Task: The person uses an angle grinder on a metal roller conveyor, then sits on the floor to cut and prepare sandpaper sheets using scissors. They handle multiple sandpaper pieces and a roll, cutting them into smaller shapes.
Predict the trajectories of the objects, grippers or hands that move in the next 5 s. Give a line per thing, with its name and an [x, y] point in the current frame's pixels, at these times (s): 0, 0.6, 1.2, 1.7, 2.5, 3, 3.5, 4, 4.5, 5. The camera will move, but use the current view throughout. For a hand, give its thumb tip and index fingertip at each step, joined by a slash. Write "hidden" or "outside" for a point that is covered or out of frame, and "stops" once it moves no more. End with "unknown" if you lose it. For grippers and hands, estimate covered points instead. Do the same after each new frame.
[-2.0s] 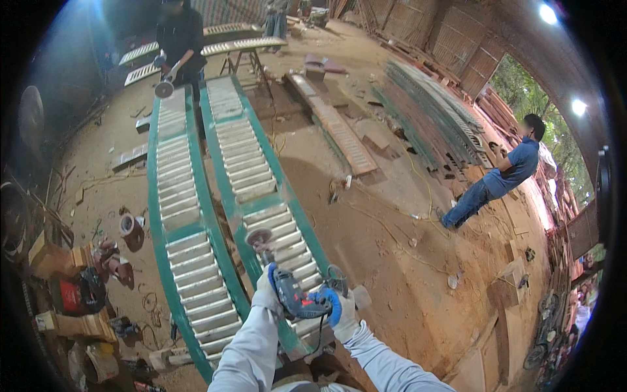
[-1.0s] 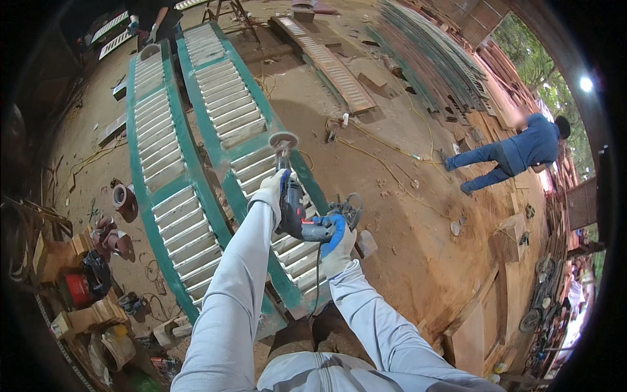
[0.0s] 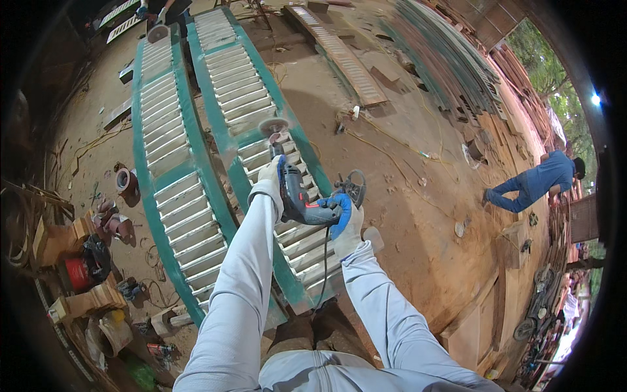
power drill with sanding flap wheel: [292, 192] [278, 216] [300, 210] [326, 249] [333, 288] [367, 286] [354, 246] [322, 228] [284, 256] [321, 289]
left hand: [280, 155]/[284, 164] [261, 181]/[268, 187] [292, 170]/[302, 185] [317, 214]/[324, 228] [299, 260]/[320, 267] [340, 259]/[356, 264] [332, 213]/[336, 217] [292, 194]/[299, 198] [243, 239]/[254, 236] [279, 284]/[285, 278]
right hand: [335, 198]/[336, 198] [324, 218]/[323, 220] [342, 221]/[343, 218] [365, 271]/[362, 270] [374, 285]/[367, 279] [404, 280]/[399, 275] [397, 246]/[397, 246] [371, 221]/[369, 225] [325, 235]/[320, 234] [362, 268]/[351, 257]

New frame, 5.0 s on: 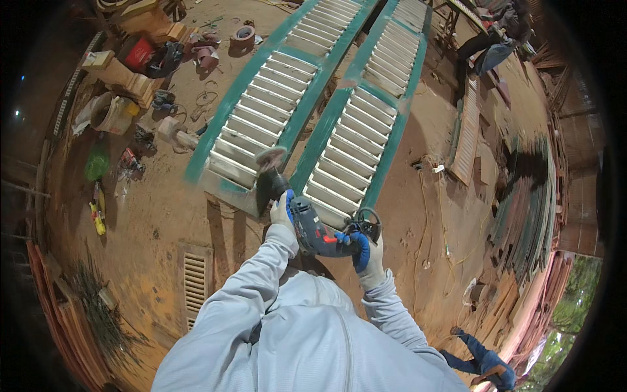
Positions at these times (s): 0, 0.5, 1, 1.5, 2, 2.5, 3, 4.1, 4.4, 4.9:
power drill with sanding flap wheel: [307, 223] [254, 215] [285, 120] [300, 98] [329, 105] [289, 85] [292, 85] [291, 86] [318, 103] [296, 88]
left hand: [283, 191]/[289, 194] [227, 193]/[240, 197] [265, 96]/[273, 102] [291, 71]/[296, 80] [315, 72]/[314, 85] [290, 67]/[289, 76] [291, 64]/[290, 76] [293, 67]/[296, 76] [316, 80]/[319, 94] [292, 68]/[297, 80]
right hand: [354, 236]/[355, 221] [295, 201]/[289, 192] [326, 107]/[325, 106] [340, 94]/[337, 94] [354, 107]/[353, 106] [326, 83]/[324, 83] [321, 88]/[320, 88] [332, 84]/[329, 84] [354, 98]/[350, 99] [339, 79]/[337, 80]

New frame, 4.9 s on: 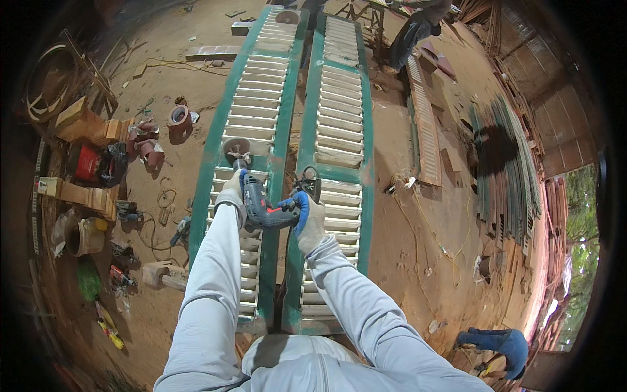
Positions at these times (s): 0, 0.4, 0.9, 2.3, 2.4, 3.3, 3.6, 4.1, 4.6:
power drill with sanding flap wheel: [255, 202] [288, 210] [337, 218] [302, 326] [299, 328] [245, 372] [169, 389] outside [115, 372]
left hand: [241, 168]/[251, 179] [273, 171]/[279, 181] [330, 182]/[327, 195] [272, 294]/[285, 299] [269, 299]/[282, 301] [225, 340]/[233, 343] [153, 385]/[159, 385] outside [102, 364]/[106, 361]
right hand: [297, 195]/[295, 198] [330, 217]/[329, 218] [378, 229]/[378, 231] [338, 339]/[332, 335] [331, 346]/[325, 342] outside/[264, 385] [216, 384]/[216, 375] outside [100, 300]/[91, 280]

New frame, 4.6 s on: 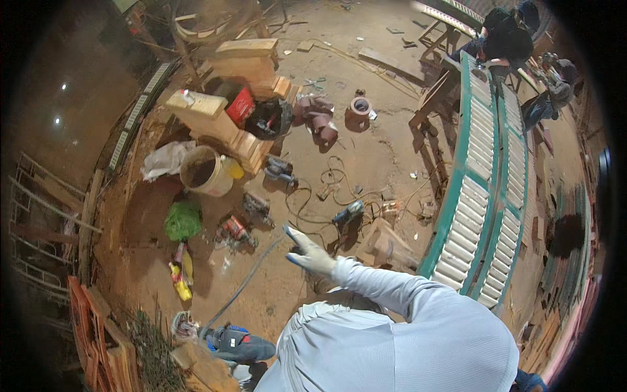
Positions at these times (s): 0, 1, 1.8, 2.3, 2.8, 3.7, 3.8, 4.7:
power drill with sanding flap wheel: [231, 343] [200, 130] [255, 99] [275, 94] [302, 86] [377, 30] [386, 29] [399, 73]
left hand: [212, 329]/[223, 327] [185, 114]/[193, 117] [258, 90]/[240, 92] [275, 90]/[258, 90] [308, 82]/[299, 89] [374, 30]/[375, 33] [383, 28]/[385, 33] [396, 72]/[403, 79]
right hand: [289, 255]/[288, 228] [363, 220]/[371, 220] [434, 127]/[436, 128] [440, 135]/[440, 140] [394, 25]/[393, 25] [352, 20]/[349, 22] [351, 19]/[349, 22] [392, 21]/[396, 24]

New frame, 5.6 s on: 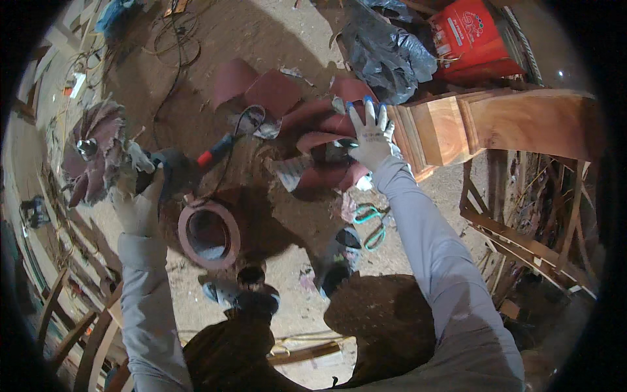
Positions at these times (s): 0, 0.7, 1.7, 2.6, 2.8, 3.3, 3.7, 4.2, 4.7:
power drill with sanding flap wheel: [153, 174] [168, 148] [176, 136] [199, 123] [187, 130] [242, 121] [224, 154] [180, 176] [170, 139]
bunch of red sandpaper strips: [313, 135] [365, 45] [517, 144] [473, 148] [450, 94] [353, 85] [363, 71] stops
left hand: [154, 170]/[138, 153] [161, 155]/[153, 130] [171, 129]/[169, 113] [193, 114]/[197, 105] [177, 117]/[178, 110] [227, 137]/[211, 125] [226, 157]/[205, 144] [130, 208]/[130, 199] [85, 223]/[85, 234]
right hand: [349, 145]/[352, 106] [436, 13]/outside [570, 207]/[578, 181] [548, 182]/[551, 158] [565, 137]/[568, 111] [359, 121]/[345, 73] [178, 187]/[148, 173] [142, 162]/[131, 156] [123, 193]/[113, 175]

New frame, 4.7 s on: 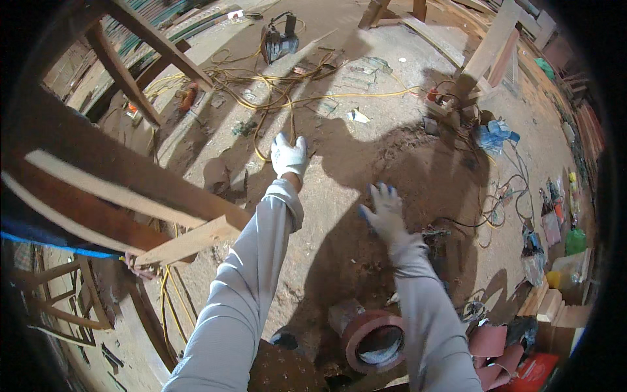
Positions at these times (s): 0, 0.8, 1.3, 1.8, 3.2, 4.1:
power drill with sanding flap wheel: [441, 265] [441, 265] [441, 265] [441, 265] [426, 289] [467, 355]
small metal wrench: hidden hidden hidden [214, 134] [440, 383] [499, 369]
left hand: [302, 138]/[281, 134] [206, 129]/[194, 125] [211, 127]/[201, 129] [224, 140]/[223, 144] [437, 249]/[422, 239] [484, 358]/[495, 337]
right hand: [359, 207]/[372, 185] [338, 207]/[360, 188] [339, 208]/[363, 190] [344, 206]/[366, 189] [446, 388]/[447, 385] [489, 390]/[501, 379]

